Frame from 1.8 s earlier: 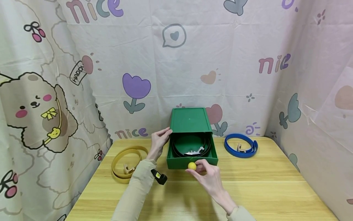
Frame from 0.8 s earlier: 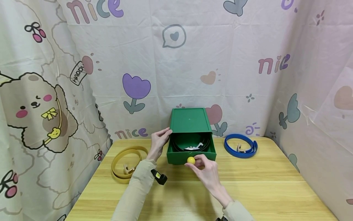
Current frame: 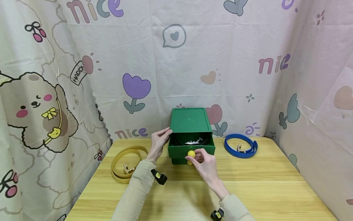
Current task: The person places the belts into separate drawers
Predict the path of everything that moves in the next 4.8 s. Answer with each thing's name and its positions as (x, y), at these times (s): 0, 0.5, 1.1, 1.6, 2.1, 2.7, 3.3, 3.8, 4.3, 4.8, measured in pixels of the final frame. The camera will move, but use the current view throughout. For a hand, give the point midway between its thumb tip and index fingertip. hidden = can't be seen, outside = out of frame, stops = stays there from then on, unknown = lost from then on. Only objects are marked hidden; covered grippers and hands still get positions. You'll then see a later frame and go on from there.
green top drawer with yellow knob: (191, 149) (191, 148) (191, 146) (191, 145) (191, 143) (191, 142) (191, 140) stops
right hand: (187, 158) (187, 156) (187, 153) (187, 151) (187, 149) (187, 146) (188, 144) stops

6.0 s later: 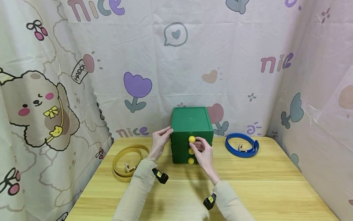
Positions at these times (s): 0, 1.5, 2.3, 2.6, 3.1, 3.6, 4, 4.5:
right hand: (189, 143) (188, 153) (188, 157) (188, 159) (189, 161) (189, 163) (189, 165) (189, 166)

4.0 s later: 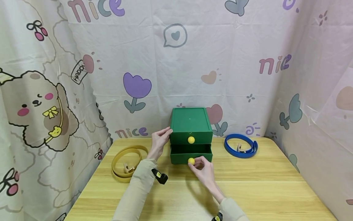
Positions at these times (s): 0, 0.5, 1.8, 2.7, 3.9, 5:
green middle drawer with yellow knob: (191, 155) (191, 156) (191, 159) (192, 162) (192, 165) (192, 166)
right hand: (188, 165) (188, 167) (189, 173) (189, 181) (190, 186) (191, 190)

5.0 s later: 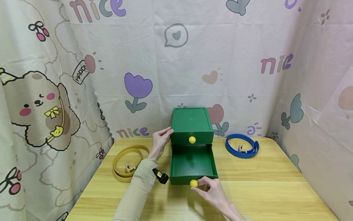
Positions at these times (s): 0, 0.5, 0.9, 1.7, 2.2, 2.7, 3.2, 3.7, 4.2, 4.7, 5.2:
coiled blue belt: (242, 146) (242, 146) (242, 146) (242, 146) (241, 146) (240, 150) (233, 156) stops
right hand: (192, 190) (192, 191) (201, 183) (239, 155) (241, 155) (238, 158) (232, 165) (234, 167) stops

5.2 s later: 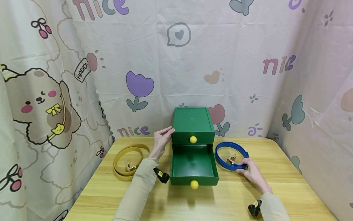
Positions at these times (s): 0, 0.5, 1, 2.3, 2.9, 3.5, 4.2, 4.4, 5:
coiled blue belt: (232, 156) (232, 154) (234, 152) (234, 156) (223, 159) (211, 161) (201, 163) (200, 162) (196, 160)
right hand: (235, 170) (236, 169) (238, 168) (245, 172) (236, 175) (223, 175) (212, 175) (210, 176) (205, 173)

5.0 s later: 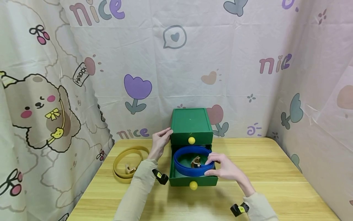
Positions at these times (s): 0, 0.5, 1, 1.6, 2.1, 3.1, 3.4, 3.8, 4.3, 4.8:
right hand: (203, 173) (200, 173) (198, 174) (198, 175) (199, 176) (200, 178) (199, 177) (198, 172) (197, 164) (192, 184)

